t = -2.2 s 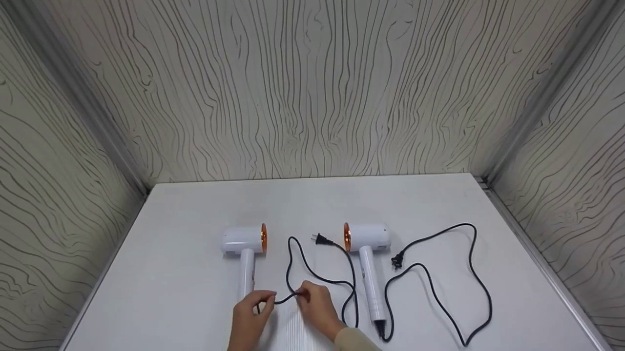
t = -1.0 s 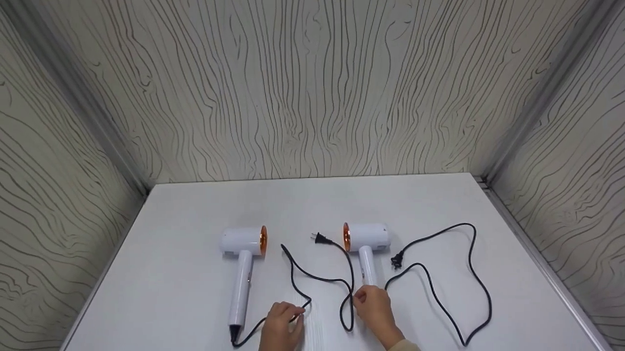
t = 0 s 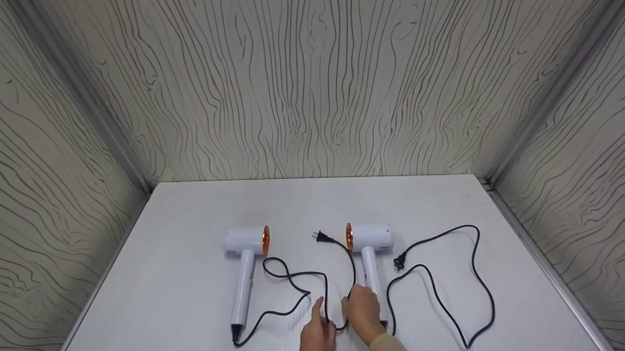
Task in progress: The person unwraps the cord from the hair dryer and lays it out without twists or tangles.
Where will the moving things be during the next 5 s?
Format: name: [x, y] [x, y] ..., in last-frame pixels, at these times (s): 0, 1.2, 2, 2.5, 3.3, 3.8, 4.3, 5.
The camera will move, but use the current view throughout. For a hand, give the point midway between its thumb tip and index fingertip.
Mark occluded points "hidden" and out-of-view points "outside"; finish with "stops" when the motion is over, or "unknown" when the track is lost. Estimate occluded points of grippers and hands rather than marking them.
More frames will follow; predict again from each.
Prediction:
left hand: [336, 318] [333, 318] [307, 302] [271, 285] [272, 282] [272, 283] [272, 285] [281, 260]
right hand: [355, 307] [362, 300] [333, 291] [336, 298] [342, 299] [343, 298] [343, 298] [340, 305]

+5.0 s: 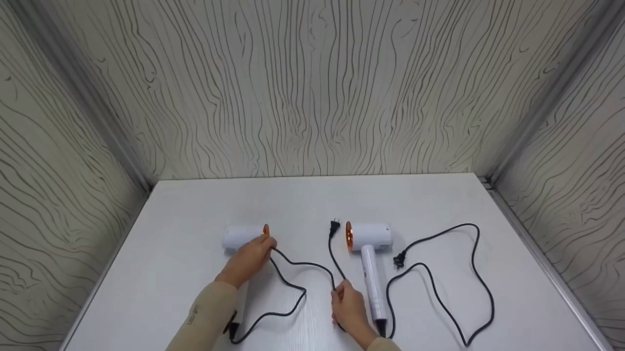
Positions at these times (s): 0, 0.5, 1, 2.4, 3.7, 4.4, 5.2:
black hair dryer power cord: [307, 263] [296, 270] [299, 271] [303, 287] [298, 277] [310, 257] [305, 266]
left hand: [281, 258] [293, 232] [298, 232] [320, 257] [303, 252] [305, 289] [306, 302]
right hand: [339, 303] [325, 317] [318, 320] [295, 327] [300, 317] [321, 301] [324, 301]

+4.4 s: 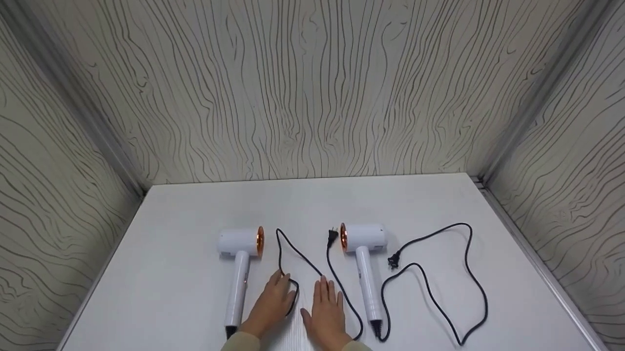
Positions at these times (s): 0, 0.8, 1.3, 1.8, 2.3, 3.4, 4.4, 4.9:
left hand: [300, 292] [302, 304] [302, 305] [300, 294] [296, 295] [244, 294] [309, 288] [309, 279]
right hand: [316, 303] [319, 303] [330, 297] [338, 293] [333, 296] [332, 305] [328, 313] [325, 316]

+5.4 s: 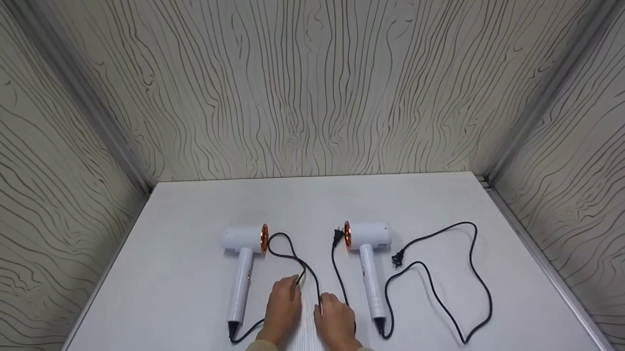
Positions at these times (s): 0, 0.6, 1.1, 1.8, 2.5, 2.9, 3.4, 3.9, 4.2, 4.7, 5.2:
black hair dryer power cord: [307, 265] [306, 266] [313, 257] [313, 236] [316, 243] [317, 239] [324, 235] [315, 247] [311, 248] [306, 249] [305, 257]
left hand: [307, 290] [306, 306] [296, 301] [256, 282] [284, 280] [304, 283] [291, 269] [294, 266] [296, 266] [297, 267] [301, 268]
right hand: [326, 311] [328, 307] [347, 293] [394, 270] [389, 278] [388, 278] [369, 286] [348, 295] [337, 300] [330, 302] [353, 291]

